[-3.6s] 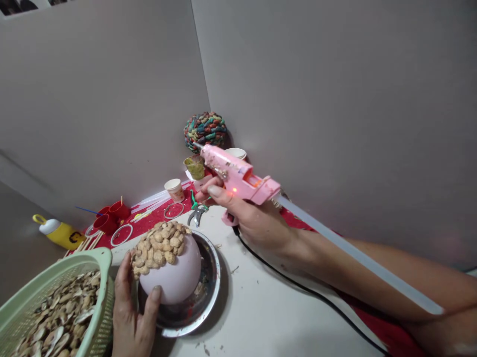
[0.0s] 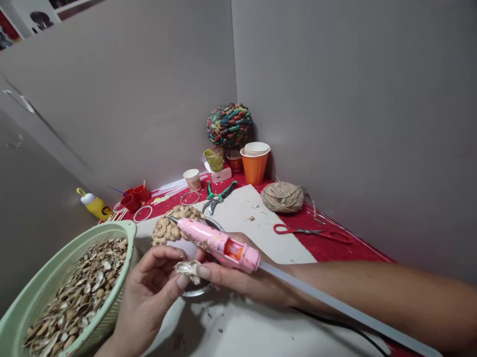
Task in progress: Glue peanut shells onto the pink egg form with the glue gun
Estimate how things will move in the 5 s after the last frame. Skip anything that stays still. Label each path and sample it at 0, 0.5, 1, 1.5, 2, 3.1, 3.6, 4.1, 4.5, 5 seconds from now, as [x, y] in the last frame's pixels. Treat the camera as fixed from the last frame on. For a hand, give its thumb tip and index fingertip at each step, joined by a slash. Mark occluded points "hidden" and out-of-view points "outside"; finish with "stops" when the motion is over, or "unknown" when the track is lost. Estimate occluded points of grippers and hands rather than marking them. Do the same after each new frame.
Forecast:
pink hot glue gun: [218, 246] [216, 244] [268, 204] [252, 193] hidden [210, 101] [220, 187] [212, 187] [212, 196] [228, 190]
peanut shell half: [187, 269] [190, 263] [195, 279] [222, 307] [208, 273] [183, 240] [172, 231] [189, 209] [188, 213] [163, 210]
left hand: [185, 273]/[180, 259] [185, 273]/[181, 266] [197, 288]/[191, 278] [227, 320]/[230, 297] [212, 277]/[207, 266] [184, 243]/[179, 239] [167, 232]/[165, 219] [180, 210]/[177, 200] [185, 215]/[175, 201] [158, 212]/[150, 199]
right hand: [196, 269]/[200, 274] [194, 275]/[201, 277] [205, 226]/[214, 233] [219, 215]/[230, 214] unknown

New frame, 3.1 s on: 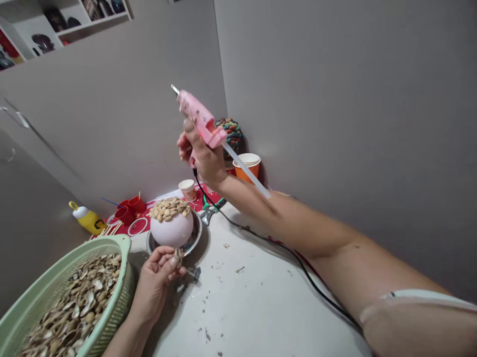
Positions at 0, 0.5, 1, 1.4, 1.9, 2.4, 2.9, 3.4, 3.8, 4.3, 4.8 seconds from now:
pink hot glue gun: [201, 121] [212, 203] [205, 202] [205, 211] [219, 206] [213, 239] [211, 240] [210, 239] [210, 236] stops
peanut shell half: [178, 255] [166, 247] [183, 225] [182, 228] [157, 225] [148, 221] [151, 223] [151, 223] [152, 222] [149, 221] [147, 222]
left hand: [179, 258]/[174, 253] [161, 249]/[160, 234] [174, 225]/[171, 215] [179, 230]/[170, 216] [152, 228]/[145, 215] [146, 226]/[135, 212] [153, 226]/[136, 213] [156, 227]/[137, 213] [157, 228]/[136, 216] [150, 229]/[130, 215] [146, 227]/[124, 215]
right hand: [181, 124]/[181, 148] [185, 221]/[171, 212] [189, 222]/[192, 223] [186, 225]/[191, 231] [193, 220]/[197, 228] [192, 255]/[218, 245] [192, 258]/[213, 249] [194, 253]/[213, 246] [194, 248]/[216, 244] [192, 249]/[215, 242] [193, 247]/[213, 242]

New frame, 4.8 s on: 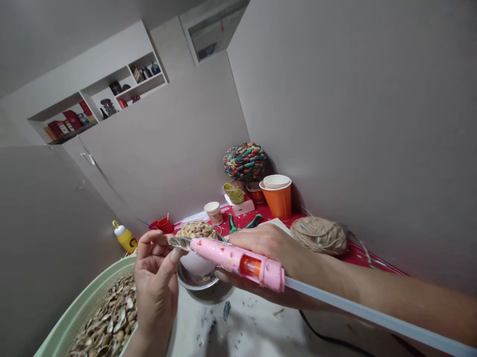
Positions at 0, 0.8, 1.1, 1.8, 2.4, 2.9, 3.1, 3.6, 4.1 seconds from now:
peanut shell half: [177, 242] [172, 241] [169, 240] [167, 240] [180, 242] [179, 241] [179, 242] [176, 241] [173, 241]
left hand: [177, 247]/[159, 234] [171, 245]/[153, 234] [169, 245]/[151, 233] [165, 244]/[148, 234] [180, 248]/[159, 234] [179, 248]/[159, 235] [179, 247]/[158, 235] [175, 246]/[153, 235] [173, 246]/[151, 236]
right hand: [219, 271]/[240, 269] [223, 272]/[239, 268] [224, 271]/[238, 268] [222, 278]/[242, 273] [219, 283]/[237, 273] [219, 278]/[235, 273] stops

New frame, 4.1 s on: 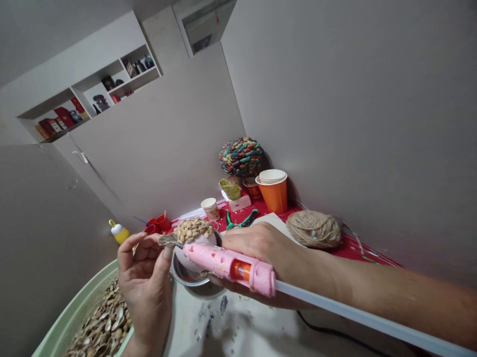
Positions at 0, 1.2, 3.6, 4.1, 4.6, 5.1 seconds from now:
pink hot glue gun: [225, 266] [226, 262] [244, 225] stops
peanut shell half: [168, 240] [164, 242] hidden [179, 244] [188, 243] [191, 240]
right hand: [217, 276]/[234, 269] [221, 269]/[236, 267] [187, 228]/[179, 220] [184, 228]/[187, 230] stops

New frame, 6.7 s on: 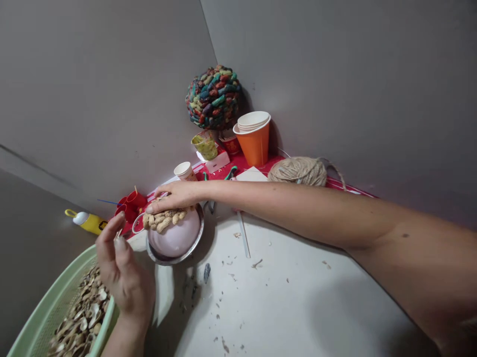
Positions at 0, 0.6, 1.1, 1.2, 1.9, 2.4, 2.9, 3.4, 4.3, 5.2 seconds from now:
left hand: [124, 237]/[125, 215] [150, 224]/[151, 207] [154, 224]/[154, 209] [153, 224]/[153, 209] [144, 228]/[153, 210] [152, 230]/[147, 209] [161, 226]/[147, 207] [161, 226]/[148, 207] [110, 250]/[114, 224] unknown
right hand: [147, 214]/[156, 205] [154, 230]/[160, 230] [161, 232]/[166, 233] [163, 231]/[166, 233] [164, 229]/[167, 229] [160, 205]/[164, 206] [151, 195]/[153, 198] [150, 199]/[153, 196] [148, 174]/[149, 183] unknown

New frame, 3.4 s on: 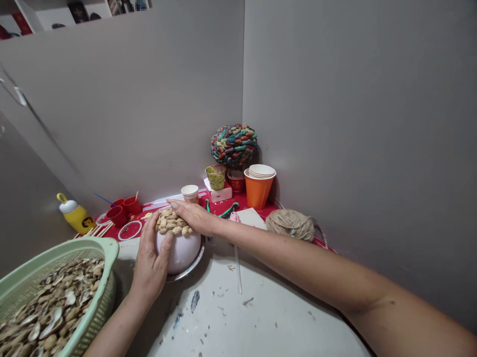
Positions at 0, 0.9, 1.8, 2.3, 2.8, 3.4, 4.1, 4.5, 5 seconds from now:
pink hot glue gun: [235, 218] [235, 218] [235, 218] [235, 218] [236, 229] [265, 168] [280, 183] [305, 165] [301, 163]
pink egg form topped with peanut shells: [178, 241] [171, 235] stops
left hand: [169, 233]/[159, 212] [124, 240]/[131, 216] unknown
right hand: [169, 204]/[163, 203] [183, 182]/[174, 189] unknown

